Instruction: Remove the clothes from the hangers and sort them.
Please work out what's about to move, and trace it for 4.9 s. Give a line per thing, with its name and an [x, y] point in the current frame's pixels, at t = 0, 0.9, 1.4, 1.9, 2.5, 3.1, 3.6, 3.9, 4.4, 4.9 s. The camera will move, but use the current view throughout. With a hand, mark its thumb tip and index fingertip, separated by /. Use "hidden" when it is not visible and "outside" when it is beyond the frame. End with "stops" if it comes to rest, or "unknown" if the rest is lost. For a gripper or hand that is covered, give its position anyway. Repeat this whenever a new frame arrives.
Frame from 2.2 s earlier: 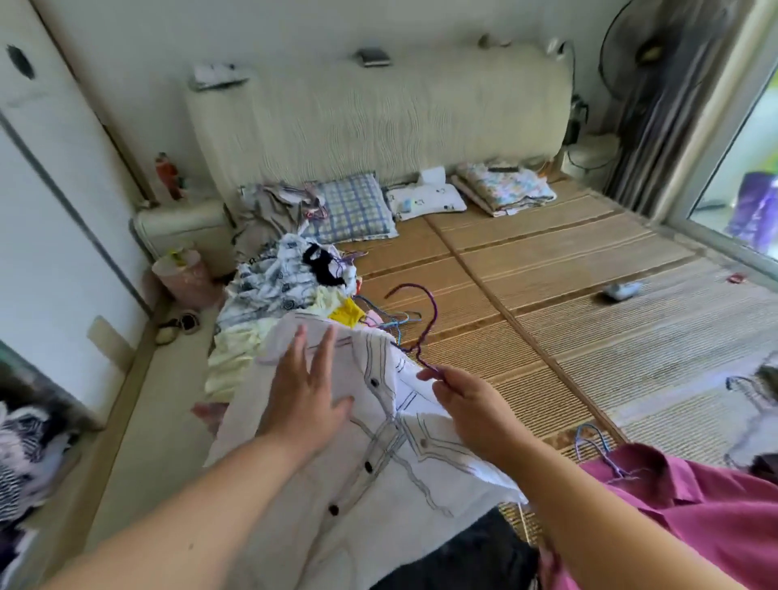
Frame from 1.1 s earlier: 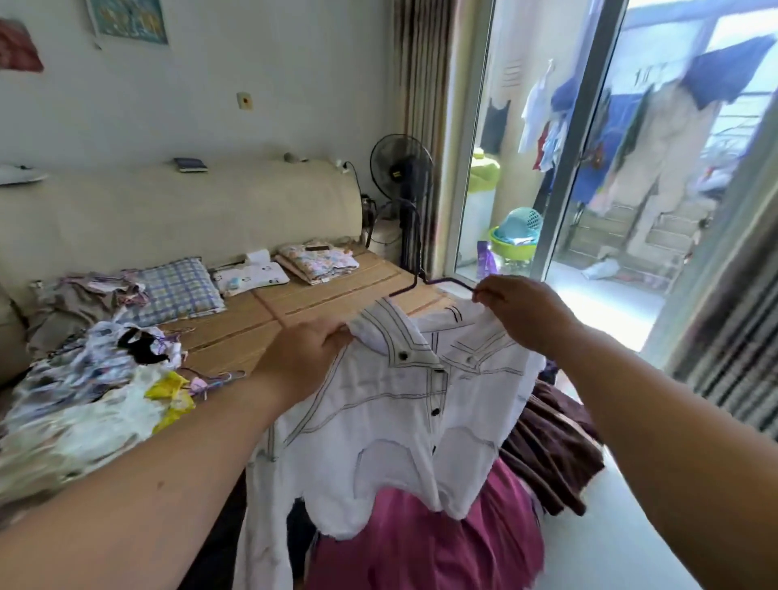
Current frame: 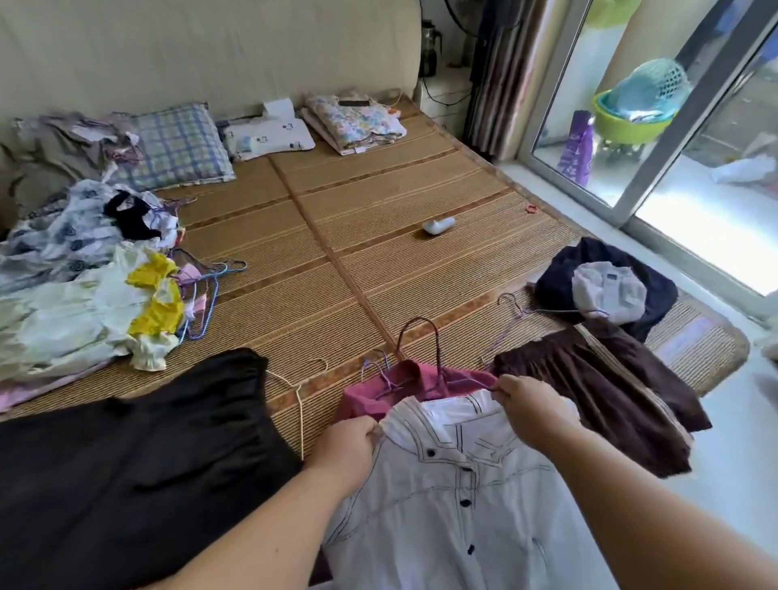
white button shirt on hanger: [462, 523] [439, 493] [439, 493] [439, 493] [439, 493] [439, 493] [439, 493] [439, 493] hidden hidden
black skirt on white hanger: [122, 480] [122, 480] [122, 480] [122, 480] [122, 480] [140, 457] [92, 466] outside outside outside
left hand: [374, 426]/[376, 446] [383, 404]/[378, 374] outside/[308, 534] outside/[96, 548] [152, 492]/[168, 455] [183, 494]/[196, 453] [127, 406]/[128, 357] outside unknown
right hand: [496, 387]/[488, 384] [407, 409]/[409, 371] outside/[351, 509] outside/[173, 530] [230, 457]/[259, 426] [278, 424]/[274, 427] [191, 384]/[170, 383] outside outside unknown

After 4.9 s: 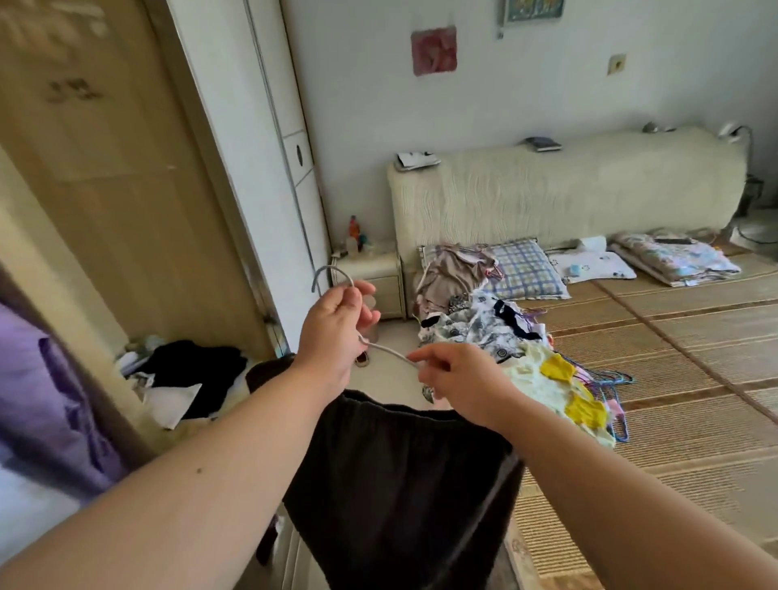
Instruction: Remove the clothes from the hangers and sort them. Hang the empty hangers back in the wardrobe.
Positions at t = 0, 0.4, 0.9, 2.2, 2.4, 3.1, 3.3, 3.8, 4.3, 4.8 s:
black skirt on white hanger: [401, 499] [408, 428] [430, 388] [496, 386] [479, 360] [482, 353] [484, 351] [454, 321] [407, 252] [390, 264]
bunch of hangered clothes with yellow-collared dress: [547, 389] [547, 389] [547, 389] [547, 389] [547, 389] [561, 382] [557, 357] [497, 282] [402, 184] [400, 199]
left hand: [353, 287]/[376, 291] [397, 251]/[413, 253] [448, 247]/[457, 249] [566, 336]/[571, 340] [562, 343]/[567, 347] [552, 325]/[557, 328] [546, 306]/[548, 311] [472, 231]/[480, 233] [398, 116]/[408, 119] [381, 121]/[379, 127]
right hand: [422, 367]/[405, 360] [441, 309]/[437, 298] [488, 285]/[487, 273] [589, 379]/[616, 380] [591, 388]/[624, 393] [577, 369]/[584, 368] [570, 344]/[576, 343] [498, 262]/[507, 265] [408, 163]/[417, 173] [387, 158]/[388, 169]

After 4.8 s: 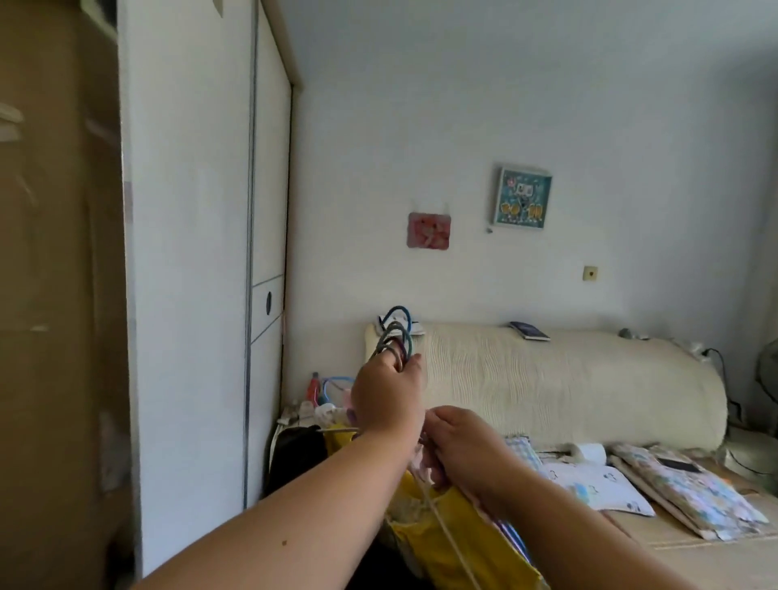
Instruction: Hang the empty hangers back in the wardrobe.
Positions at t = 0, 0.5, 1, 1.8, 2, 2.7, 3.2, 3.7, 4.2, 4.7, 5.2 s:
black skirt on white hanger: [377, 566] [338, 581] outside outside outside [163, 419] outside outside outside outside outside
bunch of hangered clothes with yellow-collared dress: [450, 535] [410, 522] [399, 527] [370, 517] [353, 518] [144, 326] outside outside outside outside outside
left hand: [415, 347]/[406, 350] [364, 325]/[376, 348] [371, 320]/[365, 344] [337, 326]/[337, 328] [308, 320]/[301, 326] [104, 61]/[124, 80] outside outside outside outside outside
right hand: [418, 415]/[420, 442] [403, 427]/[394, 433] [409, 425]/[398, 431] [392, 421]/[387, 460] [353, 495]/[341, 431] [211, 257]/[157, 183] outside outside outside outside outside

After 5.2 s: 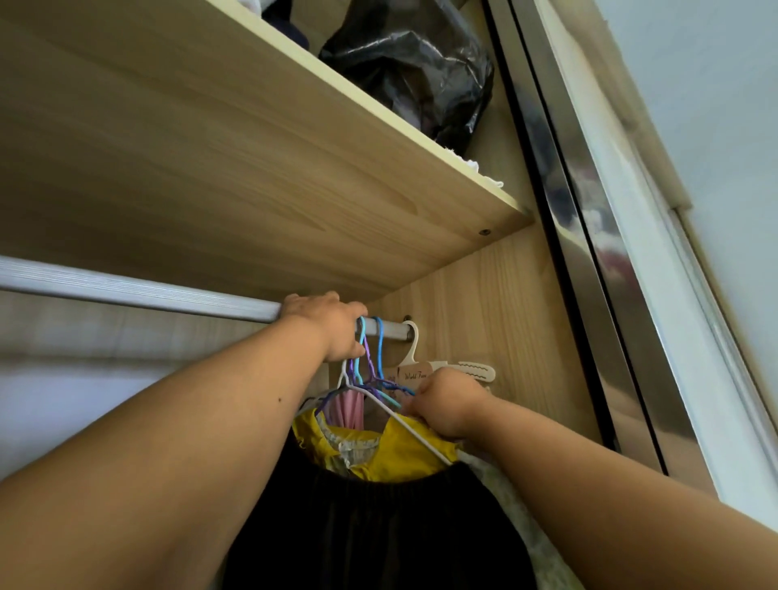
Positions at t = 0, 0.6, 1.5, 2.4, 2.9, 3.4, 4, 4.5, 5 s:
black skirt on white hanger: [377, 535] [344, 545] outside stops
bunch of hangered clothes with yellow-collared dress: [377, 450] [409, 493] outside stops
left hand: [370, 341]/[368, 301] [357, 343]/[342, 305] [479, 439]/[458, 340] unknown
right hand: [409, 391]/[415, 406] [421, 399]/[422, 405] [445, 423]/[468, 316] unknown

